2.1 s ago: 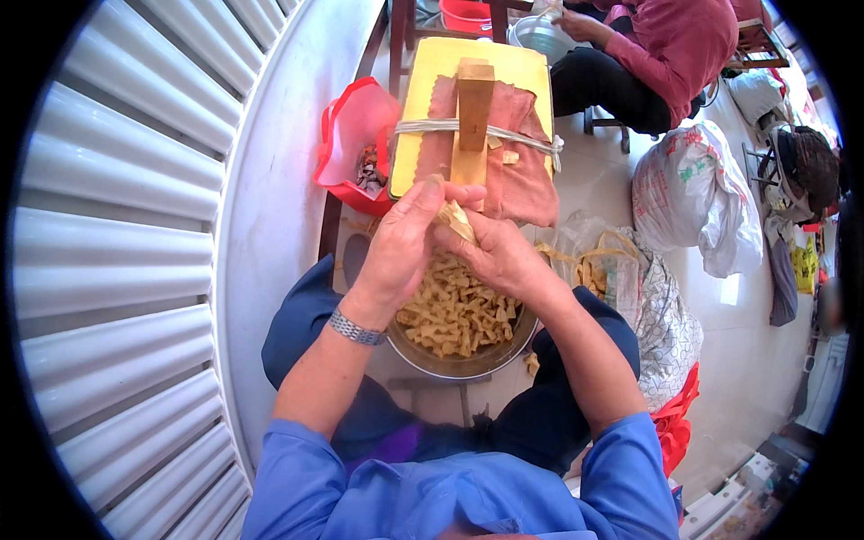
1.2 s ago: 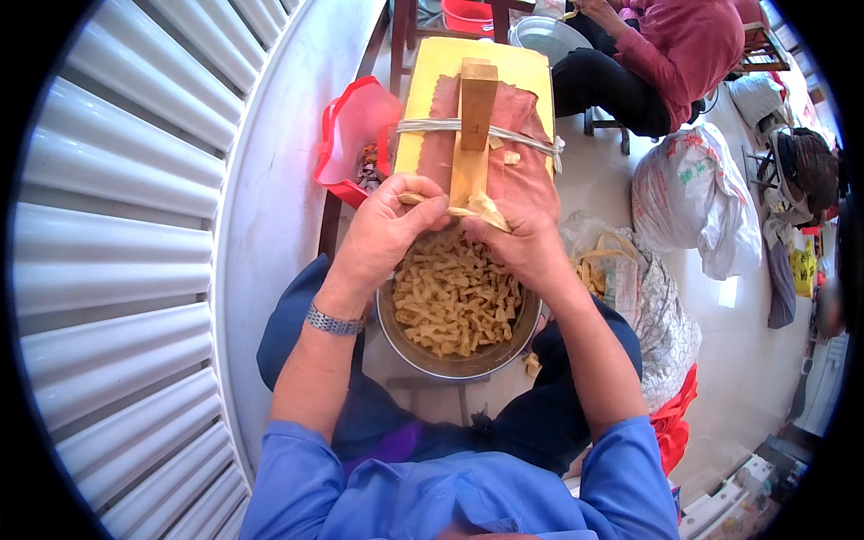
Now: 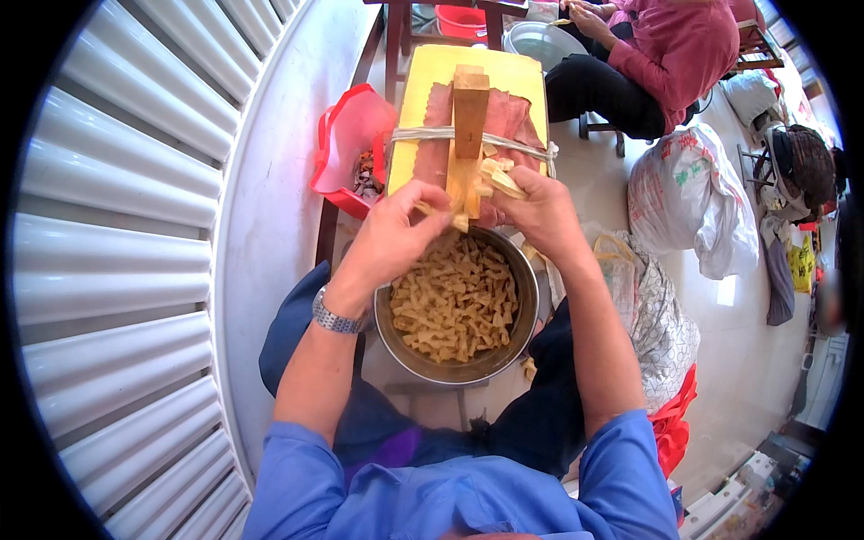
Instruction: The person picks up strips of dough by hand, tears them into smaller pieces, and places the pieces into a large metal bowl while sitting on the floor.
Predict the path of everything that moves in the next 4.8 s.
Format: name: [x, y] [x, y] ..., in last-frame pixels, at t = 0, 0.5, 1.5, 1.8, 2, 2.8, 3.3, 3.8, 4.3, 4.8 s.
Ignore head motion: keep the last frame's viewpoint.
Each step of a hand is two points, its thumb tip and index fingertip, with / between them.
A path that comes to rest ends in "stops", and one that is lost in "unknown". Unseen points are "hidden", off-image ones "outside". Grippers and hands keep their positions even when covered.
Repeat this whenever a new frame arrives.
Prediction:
long pale yellow dough strip: [499, 178] [472, 215] [428, 249] [441, 254] [431, 294] [510, 278] [477, 301] [471, 282] [455, 268] [449, 253]
short pale dough piece: [445, 216] [378, 169] hidden hidden hidden hidden hidden hidden hidden hidden
left hand: [448, 218]/[441, 207] [381, 174]/[377, 176] [423, 226]/[427, 230] [428, 226]/[432, 236] [420, 275]/[442, 281] [444, 296]/[457, 285] [488, 331]/[485, 333] [460, 285]/[478, 264] [452, 273]/[457, 260] [444, 259]/[451, 239]
right hand: [490, 193]/[491, 187] [482, 233]/[481, 233] [450, 257]/[447, 243] [464, 269]/[461, 264] [462, 306]/[457, 298] [440, 381]/[429, 375] [487, 294]/[490, 288] [475, 271]/[467, 282] [456, 276]/[468, 273] [464, 256]/[464, 256]

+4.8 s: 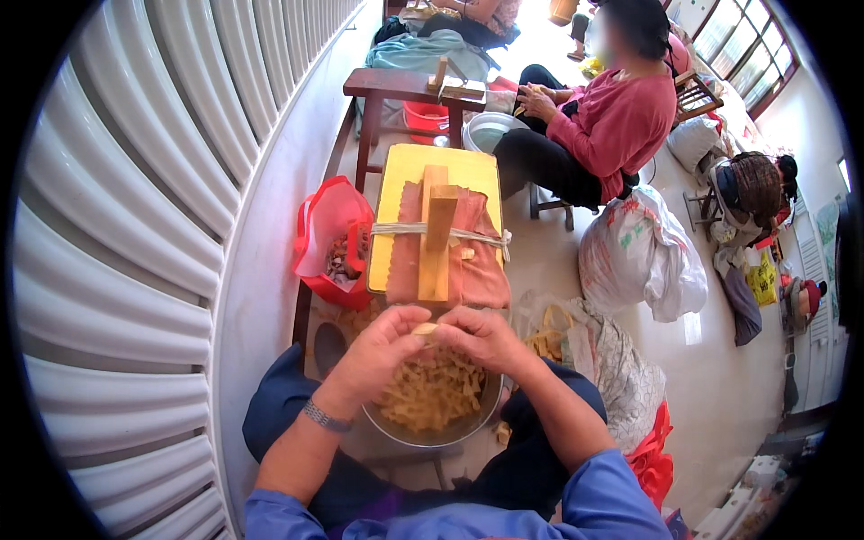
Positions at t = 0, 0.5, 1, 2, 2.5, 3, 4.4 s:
long pale yellow dough strip: [425, 329] [439, 317] [412, 316] [433, 317] [439, 281] [446, 276] [407, 333]
left hand: [422, 334]/[427, 318] [441, 335]/[439, 323] [380, 300]/[383, 306] [414, 307]/[420, 310] [418, 277]/[416, 270] [413, 306]/[413, 317] [433, 349]/[445, 336]
right hand: [438, 331]/[437, 331] [452, 313]/[444, 322] [441, 336]/[446, 338] [458, 324]/[457, 313] [468, 287]/[458, 275] [464, 287]/[464, 283] [430, 349]/[431, 341]

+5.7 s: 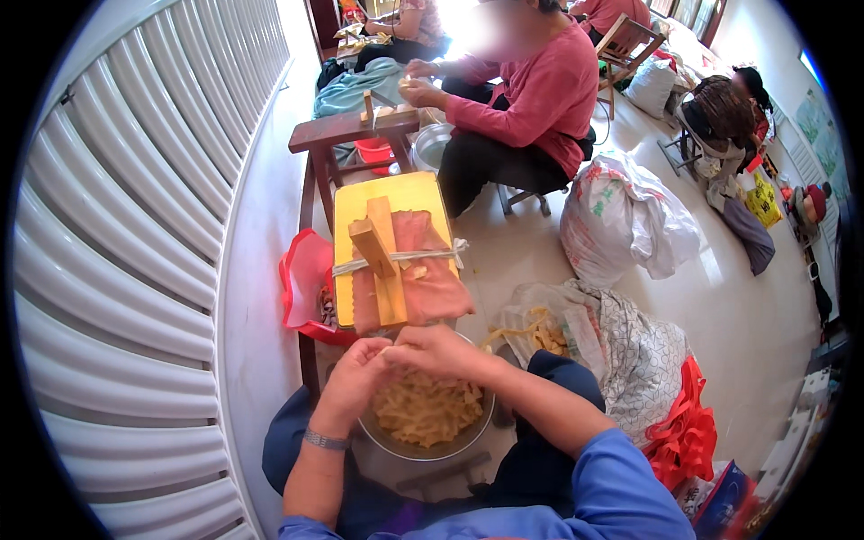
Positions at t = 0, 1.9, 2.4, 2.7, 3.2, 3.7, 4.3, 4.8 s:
long pale yellow dough strip: [387, 352] [371, 354] [410, 370] [415, 403] [425, 460] [470, 495] [465, 485] [448, 510]
left hand: [386, 350]/[391, 344] [348, 333]/[355, 350] [392, 392]/[399, 358] [392, 404]/[391, 392] [420, 475]/[409, 475] [405, 512]/[409, 499] [476, 501]/[479, 473] [446, 512]/[456, 495]
right hand: [391, 352]/[402, 354] [391, 356]/[403, 369] [411, 370]/[420, 376] [392, 395]/[397, 393] [432, 470]/[444, 465] [535, 500]/[529, 498] [487, 503]/[467, 487] [461, 513]/[451, 504]

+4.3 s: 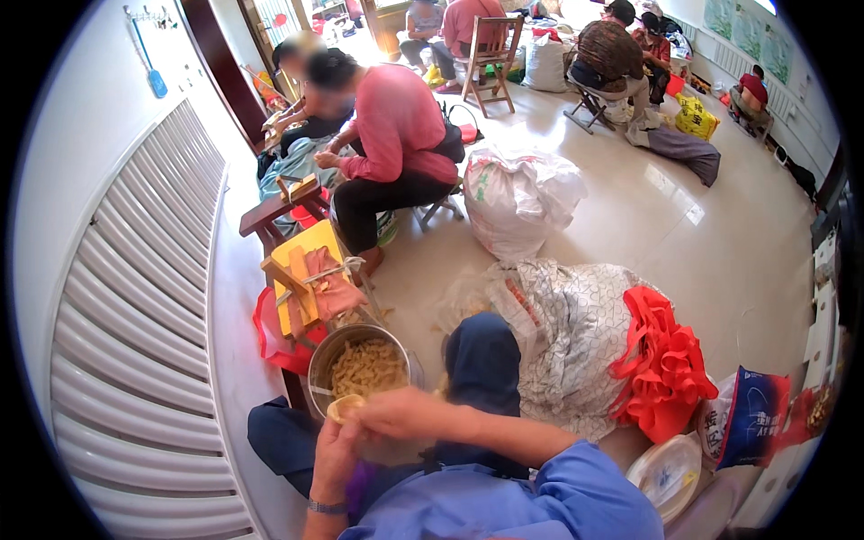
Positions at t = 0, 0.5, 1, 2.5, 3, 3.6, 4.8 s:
long pale yellow dough strip: [344, 406] [350, 439] [341, 434] [381, 475] [383, 477] [386, 479] [307, 301]
left hand: [356, 421]/[362, 402] [345, 438]/[357, 428] [348, 444]/[335, 432] [387, 484]/[384, 478] [391, 470]/[391, 486] [384, 489]/[378, 496] [290, 305]/[295, 306]
right hand: [365, 422]/[345, 407] [357, 438]/[356, 437] [357, 434]/[362, 429] [393, 469]/[399, 464] [396, 475]/[378, 458] [395, 478]/[410, 470] [320, 300]/[318, 288]

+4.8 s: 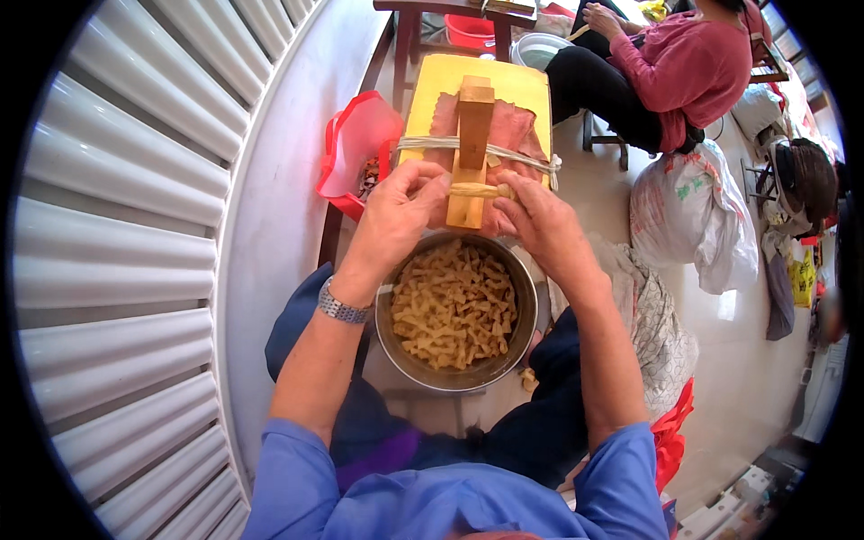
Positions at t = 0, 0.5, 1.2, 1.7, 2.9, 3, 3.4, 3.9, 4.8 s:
long pale yellow dough strip: [478, 190] [489, 211] [473, 190] [483, 225] [418, 490] [425, 485] [442, 451] [439, 435] [438, 441]
left hand: [446, 179]/[447, 181] [448, 209]/[435, 209] [446, 182]/[441, 178] [435, 203]/[432, 201] [451, 425]/[468, 431] [459, 439]/[473, 432] [462, 468]/[464, 469] [428, 453]/[424, 446] [425, 445]/[438, 421]
right hand: [503, 204]/[507, 180] [502, 217]/[507, 215] [507, 205]/[506, 194] [508, 233]/[508, 228] [441, 499]/[431, 501] [443, 501]/[439, 500] [450, 477]/[449, 470] [448, 428]/[443, 428] [443, 457]/[443, 436]

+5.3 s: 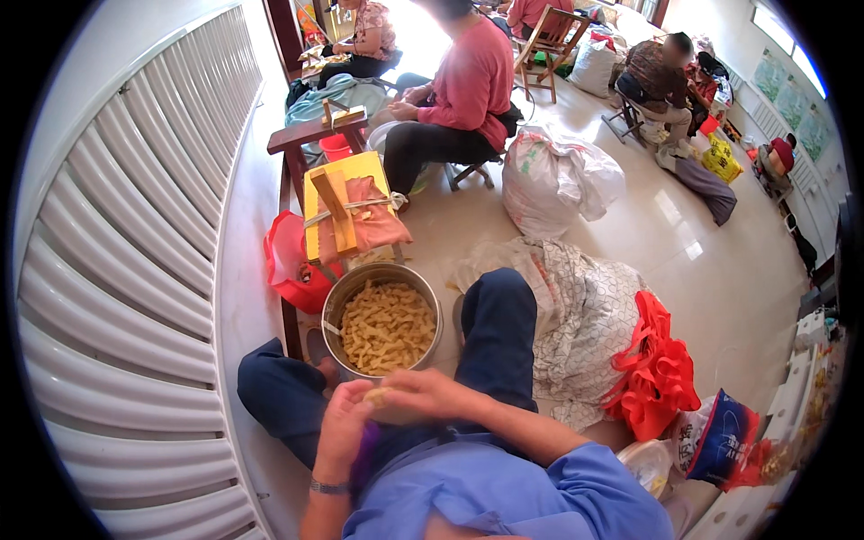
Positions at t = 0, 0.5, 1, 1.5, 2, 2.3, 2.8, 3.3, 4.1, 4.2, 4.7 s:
long pale yellow dough strip: [375, 397] [373, 399] [375, 397] [360, 407] [371, 434] [378, 450] [391, 479] [416, 365] [411, 368] [415, 368] [387, 367]
left hand: [370, 401]/[372, 384] [371, 401]/[367, 392] [375, 399]/[372, 379] [331, 392]/[348, 394] [392, 425]/[389, 397] [403, 458]/[399, 451] [368, 486]/[362, 482] [406, 409]/[412, 416] [389, 423]/[403, 420] [389, 417]/[404, 415] [390, 387]/[394, 369]
right hand: [389, 396]/[380, 387] [385, 399]/[384, 391] [383, 390]/[383, 404] [380, 411]/[390, 417] [390, 419]/[389, 413] [405, 453]/[416, 447] [413, 481]/[434, 476] [402, 293]/[405, 314] [434, 282]/[436, 297] [448, 281]/[449, 294] [428, 404]/[412, 391]

